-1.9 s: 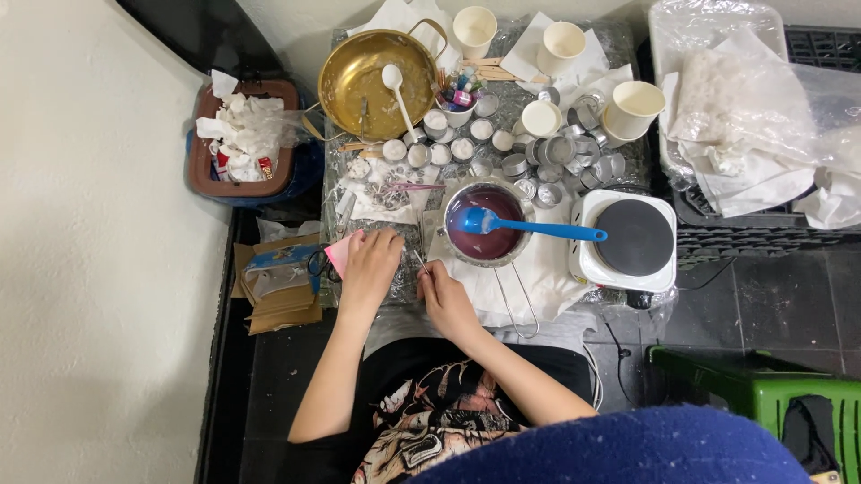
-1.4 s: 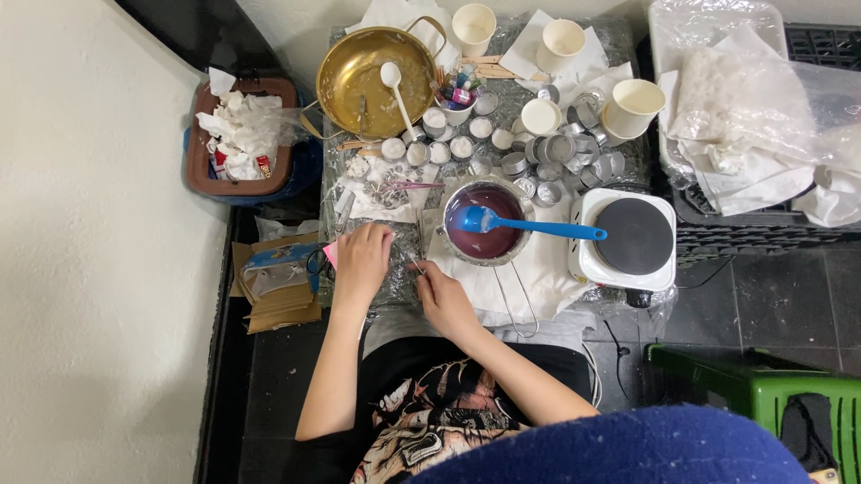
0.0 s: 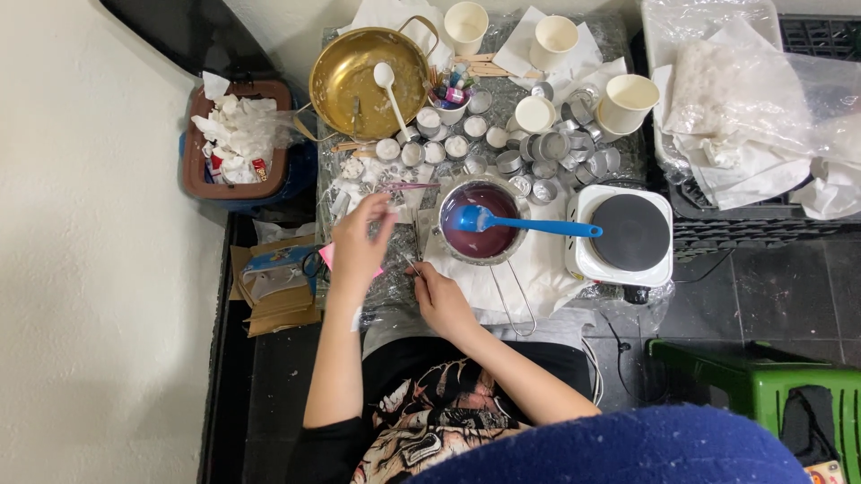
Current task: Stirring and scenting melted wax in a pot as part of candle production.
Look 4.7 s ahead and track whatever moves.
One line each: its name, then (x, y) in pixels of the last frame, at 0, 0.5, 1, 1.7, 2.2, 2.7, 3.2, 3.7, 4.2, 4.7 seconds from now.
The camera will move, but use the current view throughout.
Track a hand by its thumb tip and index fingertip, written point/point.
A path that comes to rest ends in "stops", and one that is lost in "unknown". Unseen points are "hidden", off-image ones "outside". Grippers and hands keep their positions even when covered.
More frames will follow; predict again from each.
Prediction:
thin metal pick: (412, 268) (420, 251) stops
left hand: (396, 217)/(392, 201) (407, 222)/(407, 209) (407, 259)/(407, 251) (408, 261)/(403, 255) (410, 263)/(402, 250) (410, 259)/(404, 256) (409, 259)/(404, 255) (411, 258)/(409, 255) (461, 223)/(468, 217) (369, 228)/(365, 222)

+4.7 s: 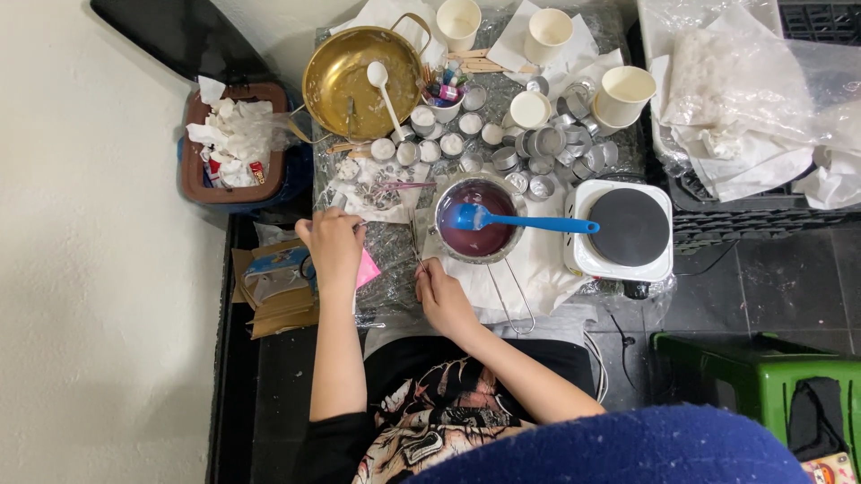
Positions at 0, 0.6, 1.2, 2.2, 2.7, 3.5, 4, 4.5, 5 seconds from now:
blue silicone spatula: (522, 222) (522, 222) (522, 222) (522, 222) (522, 222) (522, 222) (522, 223) (476, 211) (435, 230)
left hand: (364, 229)/(360, 222) (369, 223)/(365, 223) (362, 233)/(358, 227) (383, 228)/(380, 226) (402, 221)/(396, 220) (488, 285)/(479, 256) (537, 238)/(549, 207) (494, 215)/(490, 200) (442, 230)/(435, 225)
right hand: (422, 274)/(421, 275) (422, 275)/(421, 275) (420, 276)/(419, 277) (420, 278)/(419, 277) (432, 282)/(427, 282) (524, 230)/(518, 232) (586, 229)/(578, 238) (535, 284)/(572, 260) (522, 256)/(541, 225)

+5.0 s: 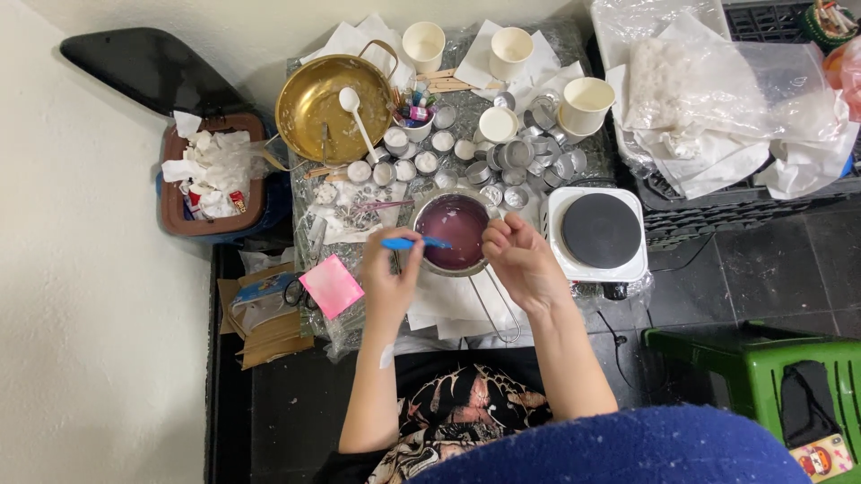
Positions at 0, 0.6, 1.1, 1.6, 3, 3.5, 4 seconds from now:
blue silicone spatula: (414, 242) (452, 265) (451, 270) (459, 267) (414, 244) (422, 250) (417, 255)
thin metal pick: hidden hidden hidden hidden (487, 226) (460, 240) (475, 226)
left hand: (419, 243)/(412, 238) (478, 249)/(474, 247) (478, 252)/(471, 247) (480, 252)/(467, 248) (422, 246)/(417, 234) (409, 249)/(422, 241) (400, 253)/(417, 248)
right hand: (500, 262)/(516, 230) (489, 249)/(504, 220) (490, 252)/(506, 219) (487, 254)/(504, 220) (501, 247)/(497, 229) (470, 253)/(473, 250) (488, 242)/(486, 235)

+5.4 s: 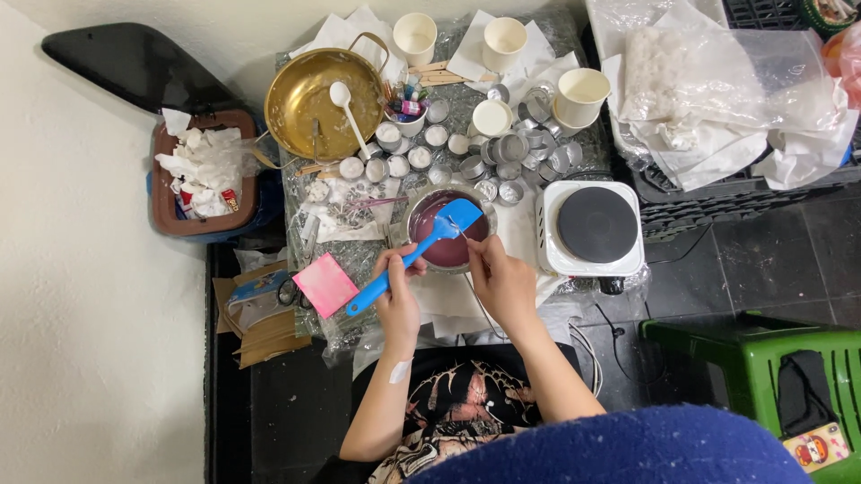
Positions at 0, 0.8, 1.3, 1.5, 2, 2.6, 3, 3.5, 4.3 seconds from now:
left hand: (395, 257)/(414, 251) (420, 258)/(430, 249) (412, 258)/(424, 249) (412, 258)/(424, 249) (416, 256)/(428, 249) (396, 259)/(416, 250) (409, 256)/(423, 249) (401, 266)/(401, 255) (388, 260)/(398, 264)

